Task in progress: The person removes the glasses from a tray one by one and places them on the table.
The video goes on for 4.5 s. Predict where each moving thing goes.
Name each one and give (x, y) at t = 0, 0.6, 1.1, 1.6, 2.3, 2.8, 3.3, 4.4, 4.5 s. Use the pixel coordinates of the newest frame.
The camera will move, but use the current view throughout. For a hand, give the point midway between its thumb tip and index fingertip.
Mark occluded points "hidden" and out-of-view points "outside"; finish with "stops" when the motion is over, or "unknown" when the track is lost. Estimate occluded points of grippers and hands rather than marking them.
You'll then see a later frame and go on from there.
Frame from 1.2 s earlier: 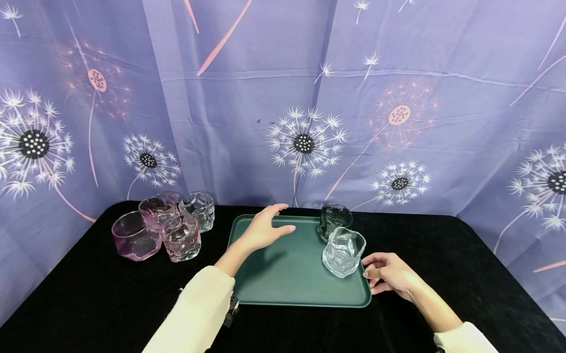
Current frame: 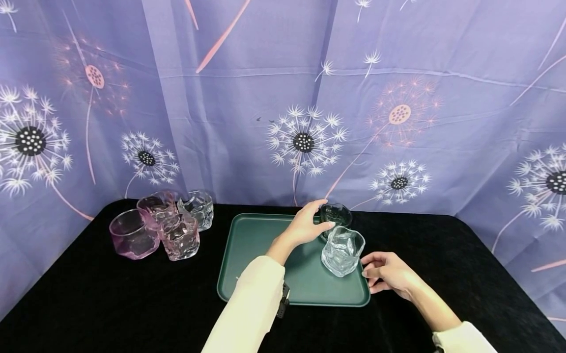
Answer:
dark smoky glass: (335, 221) (335, 221) (333, 220) (331, 220) (332, 219) (331, 219) (329, 219) (314, 218) (314, 218)
left hand: (332, 211) (336, 212) (334, 213) (332, 213) (332, 213) (331, 212) (329, 215) (315, 214) (314, 213)

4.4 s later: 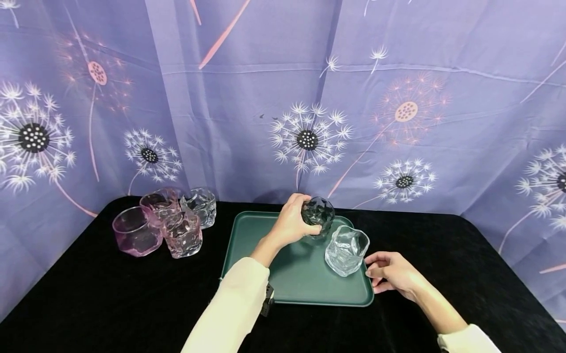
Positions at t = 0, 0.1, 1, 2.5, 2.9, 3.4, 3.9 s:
dark smoky glass: (317, 217) (317, 217) (275, 234) (129, 274) (113, 272) stops
left hand: (319, 212) (318, 212) (277, 231) (127, 269) (112, 264) (103, 264) (99, 255)

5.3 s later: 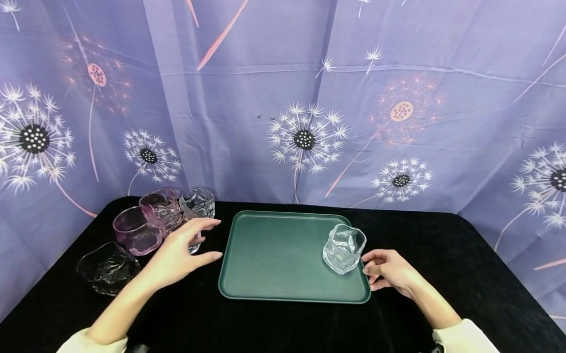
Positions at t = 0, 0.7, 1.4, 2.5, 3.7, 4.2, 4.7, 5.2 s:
clear textured glass: (344, 249) (344, 249) (344, 249) (345, 250) (321, 246) (273, 234) (221, 241) (182, 262)
left hand: (224, 238) (298, 242) (342, 238) (353, 239) (329, 237) (280, 225) (227, 232) (187, 251)

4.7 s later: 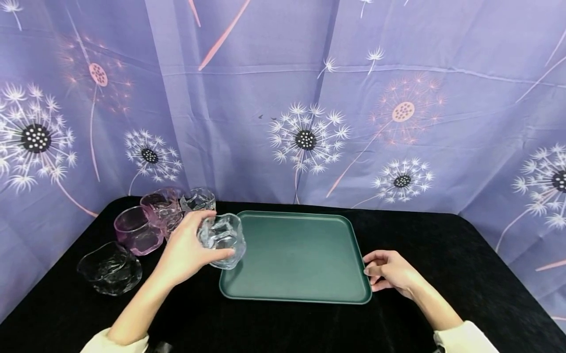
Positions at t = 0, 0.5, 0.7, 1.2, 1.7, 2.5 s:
clear textured glass: (222, 241) (183, 262) (172, 268) (161, 270) (160, 265) (160, 265)
left hand: (228, 232) (188, 251) (178, 258) (168, 259) (167, 257) (164, 255)

